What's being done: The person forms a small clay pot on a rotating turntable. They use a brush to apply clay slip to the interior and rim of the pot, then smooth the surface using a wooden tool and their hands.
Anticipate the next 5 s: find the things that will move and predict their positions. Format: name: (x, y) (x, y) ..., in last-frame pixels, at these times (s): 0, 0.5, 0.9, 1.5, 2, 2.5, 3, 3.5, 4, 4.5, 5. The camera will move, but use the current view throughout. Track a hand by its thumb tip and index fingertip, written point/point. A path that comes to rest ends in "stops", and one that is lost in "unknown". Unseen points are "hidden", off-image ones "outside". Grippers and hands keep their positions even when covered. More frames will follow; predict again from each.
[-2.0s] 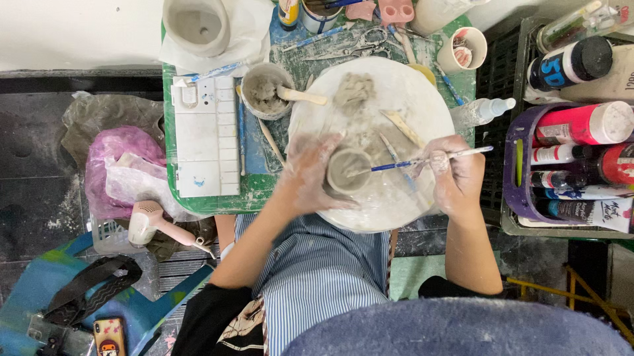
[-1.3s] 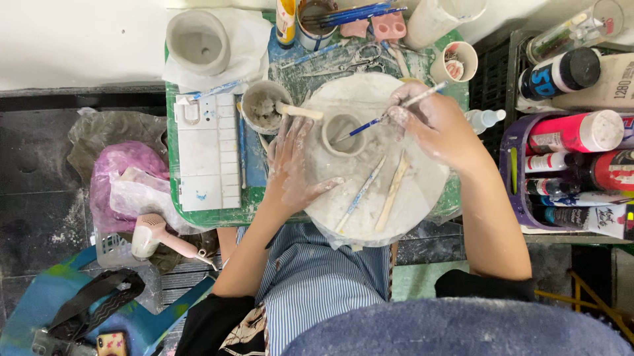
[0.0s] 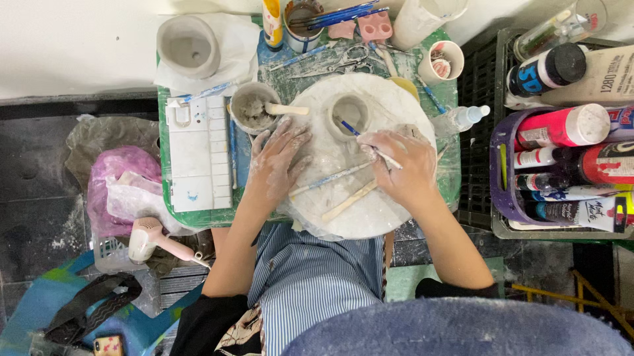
blue and white paintbrush: (371, 144) (404, 114) (392, 90) (398, 109) (501, 21) (298, 72) (277, 87) (408, 95) (389, 105) (389, 125) (270, 90)
small clay pot with handle: (350, 116) (351, 121) (349, 119) (338, 119) (339, 125) (334, 125) (334, 125) (334, 125) (334, 125) (335, 123) (330, 127)
left hand: (307, 161)/(308, 135) (305, 161)/(307, 135) (307, 161)/(307, 133) (311, 175)/(297, 136) (317, 173)/(297, 136) (316, 175)/(297, 142) stops
right hand: (374, 154)/(366, 140) (406, 111)/(403, 115) (398, 90)/(393, 86) (405, 113)/(402, 101) (509, 25)/(519, 19) (300, 74)/(303, 65) (279, 86)/(279, 79) (413, 97)/(413, 88) (393, 107)/(392, 101) (390, 126)/(394, 116) (269, 93)/(271, 86)

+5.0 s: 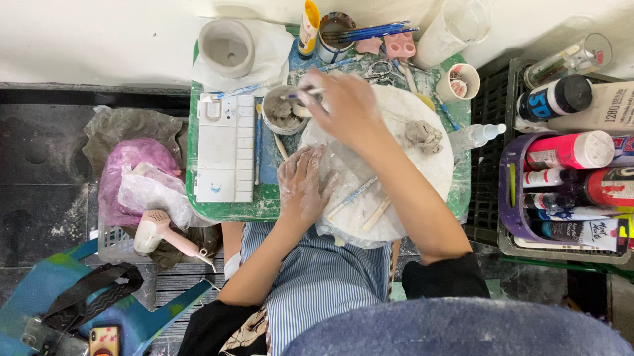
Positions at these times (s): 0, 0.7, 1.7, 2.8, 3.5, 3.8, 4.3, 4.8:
blue and white paintbrush: (305, 94) (441, 119) (397, 163) (425, 190) (425, 191) (423, 213) (416, 203) (409, 207)
small clay pot with handle: (357, 134) (350, 138) (348, 164) (369, 190) (369, 192) (369, 192) (375, 191) (375, 191)
left hand: (333, 176)/(321, 146) (330, 187)/(319, 153) (318, 189)/(312, 156) (327, 198)/(330, 172) (328, 200)/(330, 175) (329, 200)/(330, 176) (333, 208)/(338, 183) (356, 219)/(352, 177)
right hand: (305, 97)/(306, 90) (445, 117)/(444, 111) (402, 170)/(398, 158) (430, 187)/(434, 183) (429, 188)/(433, 185) (423, 207)/(424, 206) (415, 200)/(422, 199) (400, 204)/(411, 200)

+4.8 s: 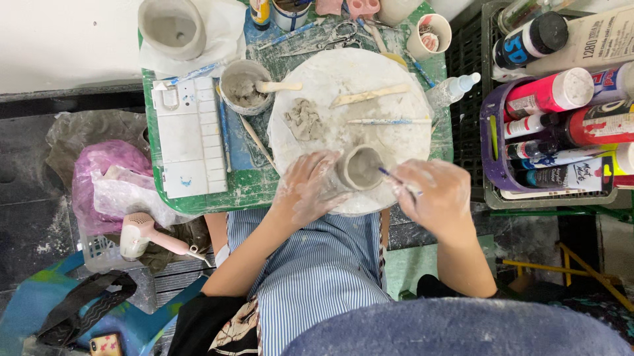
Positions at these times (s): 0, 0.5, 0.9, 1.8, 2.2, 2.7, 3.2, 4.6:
blue and white paintbrush: (398, 181) (403, 190) (432, 158) (428, 154) (425, 165) (426, 167) (431, 172) (430, 171)
right hand: (389, 178)/(400, 173) (397, 182)/(402, 179) (431, 147)/(423, 153) (432, 147)/(421, 149) (427, 159)/(414, 159) (427, 161)/(417, 162) (430, 169)/(420, 165) (425, 161)/(424, 163)

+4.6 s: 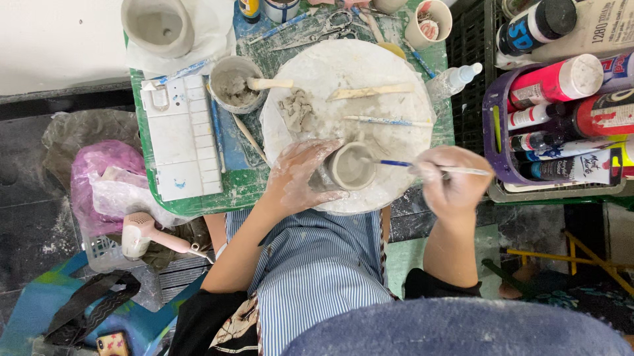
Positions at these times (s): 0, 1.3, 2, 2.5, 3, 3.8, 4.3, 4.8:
blue and white paintbrush: (426, 166) (429, 169) (398, 179) (402, 185) (419, 158) (411, 165) (441, 83) (262, 29)
left hand: (343, 199)/(336, 143) (344, 198)/(336, 142) (346, 199)/(338, 143) (346, 199)/(338, 144) (347, 200)/(339, 144) (329, 193)/(299, 141) (321, 190)/(302, 145) (320, 190)/(301, 147)
right hand: (420, 156)/(419, 158) (422, 162)/(417, 161) (394, 174)/(393, 174) (401, 174)/(399, 179) (408, 160)/(413, 153) (397, 165)/(407, 158) (450, 81)/(445, 79) (253, 37)/(263, 26)

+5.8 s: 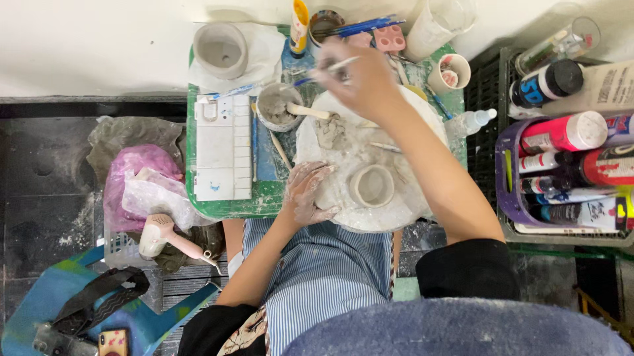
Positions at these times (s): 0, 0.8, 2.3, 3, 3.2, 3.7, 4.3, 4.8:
blue and white paintbrush: (319, 73) (417, 189) (429, 192) (395, 170) (405, 173) (397, 168) (384, 159) (380, 158)
small clay pot with handle: (371, 186) (371, 186) (365, 184) (353, 174) (352, 173) (348, 166) (347, 162) (346, 159)
left hand: (341, 209)/(329, 167) (341, 208)/(330, 170) (311, 180)/(304, 161) (324, 207)/(322, 188) (323, 206)/(319, 189) (330, 218)/(327, 200) (330, 215)/(325, 196) (329, 211)/(323, 190)
right hand: (314, 74)/(323, 67) (417, 194)/(413, 185) (428, 196)/(422, 190) (396, 173)/(389, 163) (398, 176)/(398, 169) (395, 175)/(391, 163) (383, 165)/(378, 156) (379, 165)/(373, 152)

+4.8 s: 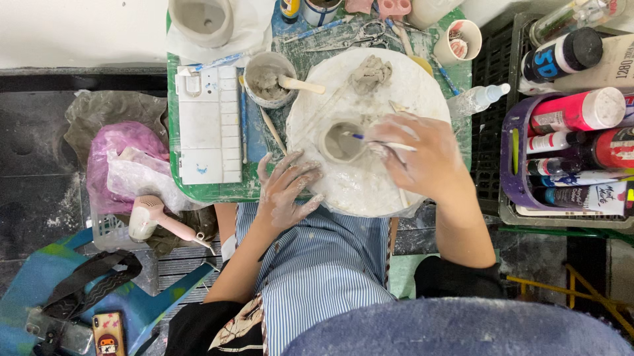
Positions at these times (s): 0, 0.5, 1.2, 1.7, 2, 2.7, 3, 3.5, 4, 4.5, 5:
blue and white paintbrush: (379, 141) (374, 122) (409, 92) (385, 85) (396, 81) (402, 81) (398, 84) (433, 74) (442, 85) (441, 89) (471, 92)
small clay pot with handle: (343, 141) (344, 130) (345, 108) (351, 100) (358, 96) (363, 96) (364, 94) (380, 93) (385, 95) (400, 102) (401, 104)
left hand: (324, 197)/(317, 174) (323, 198)/(316, 183) (323, 199)/(317, 182) (320, 194)/(312, 175) (326, 201)/(318, 175) (324, 200)/(316, 174) (329, 219)/(319, 189) (324, 214)/(317, 183) (329, 220)/(325, 198) (329, 219)/(324, 196) (338, 201)/(336, 183)
right hand: (378, 149)/(372, 135) (376, 129)/(367, 116) (401, 93)/(395, 88) (392, 93)/(385, 83) (402, 87)/(393, 76) (403, 88)/(399, 78) (397, 88)/(394, 80) (426, 71)/(426, 66) (438, 88)/(436, 81) (441, 96)/(436, 84) (462, 93)/(460, 85)

